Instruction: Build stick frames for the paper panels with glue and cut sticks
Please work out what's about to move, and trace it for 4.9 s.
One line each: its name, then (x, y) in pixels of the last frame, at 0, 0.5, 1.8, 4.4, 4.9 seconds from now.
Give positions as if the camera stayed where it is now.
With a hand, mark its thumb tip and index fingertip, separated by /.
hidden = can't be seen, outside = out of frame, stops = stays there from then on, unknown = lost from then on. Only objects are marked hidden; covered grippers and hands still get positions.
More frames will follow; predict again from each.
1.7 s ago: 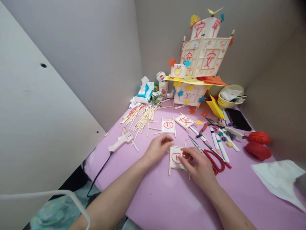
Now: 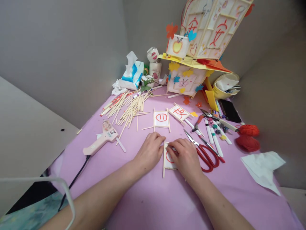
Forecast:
left hand: (162, 146)/(168, 140) (159, 144)/(165, 138) (154, 139)/(158, 135) (134, 108)/(132, 106) (129, 114)/(133, 113)
right hand: (169, 147)/(169, 147) (187, 142)/(183, 140) (175, 143)/(169, 141) (173, 146)/(168, 145) (173, 146)/(167, 145)

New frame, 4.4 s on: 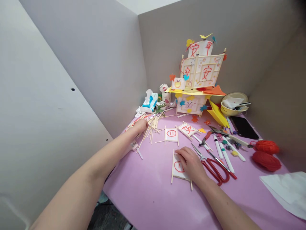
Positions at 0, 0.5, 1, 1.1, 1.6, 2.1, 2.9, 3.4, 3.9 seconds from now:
bunch of small stick offcuts: hidden hidden hidden hidden hidden hidden (164, 132) (177, 149) (177, 150)
left hand: (151, 126)/(149, 124) (147, 130)/(149, 130) (144, 131)/(146, 130) (144, 131)/(146, 130) (148, 129)/(153, 126) (150, 127)/(153, 126) (166, 134)/(166, 131) (179, 151)/(179, 148) (178, 152)/(178, 149)

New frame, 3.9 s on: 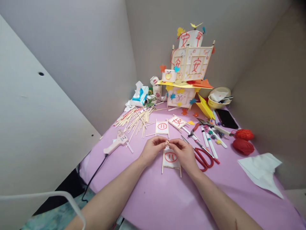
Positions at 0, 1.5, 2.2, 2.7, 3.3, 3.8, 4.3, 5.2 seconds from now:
bunch of small stick offcuts: (167, 142) (163, 142) (162, 138) stops
left hand: (168, 144)/(168, 141) (163, 140)/(164, 139) stops
right hand: (170, 143)/(168, 143) (165, 144)/(164, 142) (150, 117)/(141, 116) (153, 119)/(150, 120) (152, 115)/(149, 117) (156, 111)/(152, 113) (153, 112)/(147, 112) (149, 112)/(144, 112)

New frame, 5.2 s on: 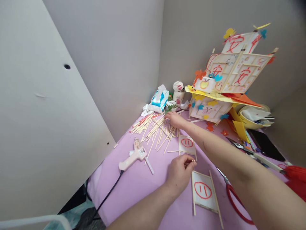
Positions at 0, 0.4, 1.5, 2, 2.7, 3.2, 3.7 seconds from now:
bunch of small stick offcuts: (194, 160) (194, 161) (193, 161) (193, 161) (193, 161) (193, 162) (186, 151)
left hand: (195, 164)/(196, 164) (194, 164)/(196, 164) (193, 164)/(196, 163) (193, 164)/(196, 163) (194, 164)/(196, 163) (194, 164)/(197, 164) (186, 149)/(188, 151)
right hand: (171, 120)/(164, 120) (162, 124)/(159, 124) (161, 120)/(153, 120) unknown

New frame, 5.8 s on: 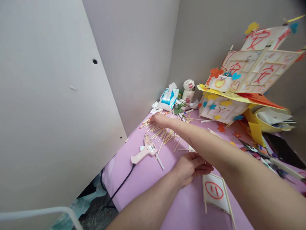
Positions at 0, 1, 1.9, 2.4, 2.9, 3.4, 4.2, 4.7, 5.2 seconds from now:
bunch of small stick offcuts: hidden (201, 154) (201, 159) (201, 160) (201, 161) (201, 162) (198, 158) (197, 157) (194, 156)
small wooden stick offcut: (127, 141) (127, 141) (127, 141) (125, 143) (147, 138) (210, 161) hidden hidden hidden
folded yellow paper sheet: (255, 130) (255, 130) (255, 130) (255, 130) (255, 130) (255, 130) (255, 130) (265, 119) (284, 117)
left hand: (209, 157)/(210, 160) (201, 152)/(203, 152) (206, 157)/(206, 158) unknown

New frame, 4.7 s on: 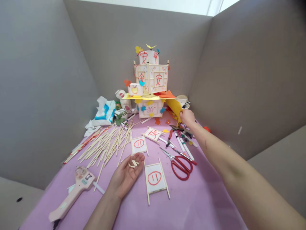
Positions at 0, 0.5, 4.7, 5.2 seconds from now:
folded yellow paper sheet: (175, 108) (182, 103) (161, 108) (161, 108)
blue and white tissue pack: (105, 112) (105, 112) (99, 107) (104, 111)
left hand: (133, 158)/(137, 153) (133, 158)/(137, 151) (138, 153)/(143, 152) (139, 154)/(142, 153)
right hand: (180, 113)/(182, 114) (188, 113)/(187, 115) (97, 103)/(102, 98) (98, 107)/(100, 108)

